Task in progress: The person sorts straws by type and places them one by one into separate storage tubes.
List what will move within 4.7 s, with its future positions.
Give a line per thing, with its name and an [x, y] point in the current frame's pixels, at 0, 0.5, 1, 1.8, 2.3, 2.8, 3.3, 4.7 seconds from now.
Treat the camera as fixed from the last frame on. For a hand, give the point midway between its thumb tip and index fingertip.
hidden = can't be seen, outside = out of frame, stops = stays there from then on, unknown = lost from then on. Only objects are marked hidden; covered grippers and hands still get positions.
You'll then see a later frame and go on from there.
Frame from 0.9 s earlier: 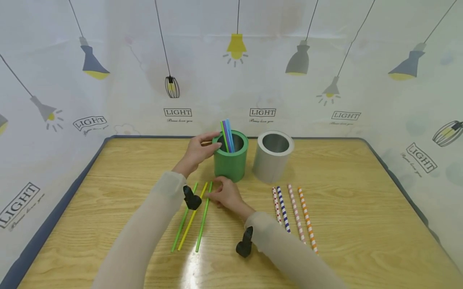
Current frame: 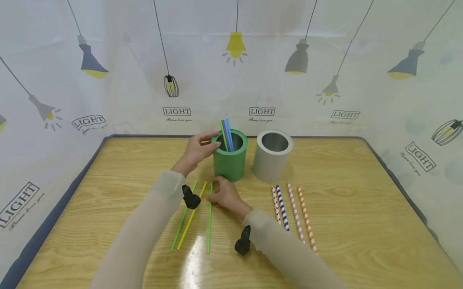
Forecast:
green plastic straw: [210, 217] [214, 221] [221, 220] [231, 190] [242, 168] [245, 125] [242, 110] [234, 136]
right hand: [211, 187] [213, 189] [212, 188] [223, 160] [234, 130] [244, 96] [246, 83] [233, 125]

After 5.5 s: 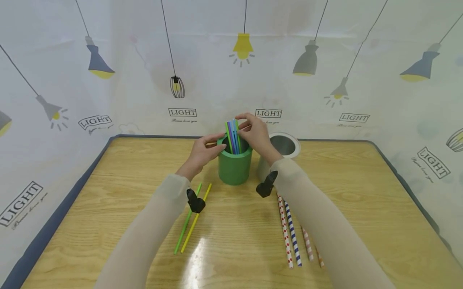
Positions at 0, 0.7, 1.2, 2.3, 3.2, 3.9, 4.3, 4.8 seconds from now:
yellow plastic straw: [197, 218] [197, 218] [197, 218] [197, 218] [197, 218] [198, 217] [209, 220] [222, 226]
right hand: [237, 125] [243, 131] [244, 146] [219, 190] [209, 185] [210, 187] [211, 189] [213, 192]

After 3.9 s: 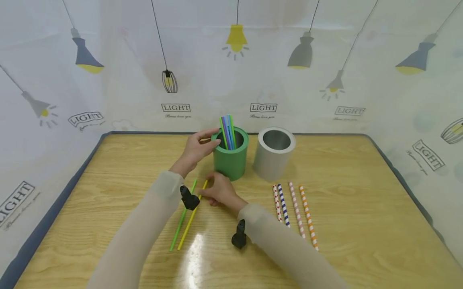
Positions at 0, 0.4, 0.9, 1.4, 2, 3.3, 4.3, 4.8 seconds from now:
yellow plastic straw: [193, 214] [204, 217] [217, 222] [223, 220] [233, 203] [239, 110] [237, 132] [236, 132]
right hand: [205, 183] [207, 185] [208, 189] [209, 187] [219, 172] [242, 82] [235, 120] [235, 119]

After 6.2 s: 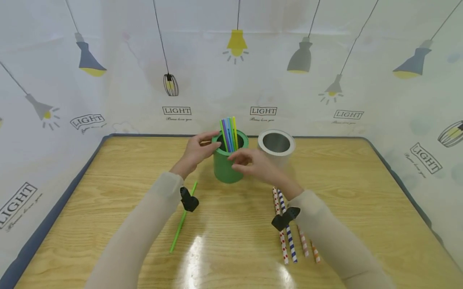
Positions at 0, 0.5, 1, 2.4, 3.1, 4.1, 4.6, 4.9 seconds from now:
green plastic straw: [184, 217] [184, 217] [184, 217] [187, 219] [200, 218] [217, 217] [232, 211] [241, 196]
right hand: [232, 162] [215, 185] [202, 182] [197, 185] [203, 187] [206, 185] [223, 177] [235, 164]

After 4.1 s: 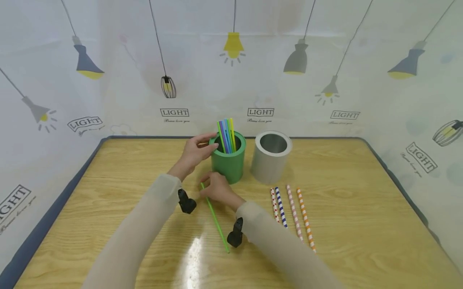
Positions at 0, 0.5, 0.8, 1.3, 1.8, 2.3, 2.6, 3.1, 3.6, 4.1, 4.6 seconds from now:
green plastic straw: [215, 218] [229, 211] [238, 197] [248, 157] [247, 116] [240, 116] [240, 124] [237, 134] stops
left hand: [218, 140] [219, 139] [219, 140] [219, 140] [219, 140] [218, 140] [218, 140] [218, 139] [218, 139] [215, 134] [243, 127]
right hand: [204, 186] [220, 178] [233, 165] [246, 129] [249, 90] [244, 90] [241, 105] [238, 123] [235, 124] [242, 116] [268, 121]

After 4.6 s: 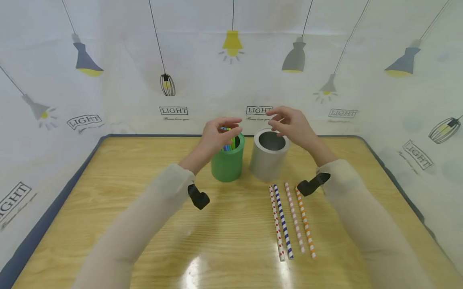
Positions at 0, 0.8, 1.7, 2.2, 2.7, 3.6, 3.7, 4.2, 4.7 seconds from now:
orange and white striped paper straw: [305, 221] [305, 221] [305, 221] [305, 221] [309, 217] [316, 202] [316, 193] [312, 150] [307, 119]
left hand: [241, 125] [267, 133] [262, 138] stops
right hand: [266, 119] [297, 135] [295, 153] [296, 175] [294, 185] [297, 171] [298, 164] [300, 125] [294, 93]

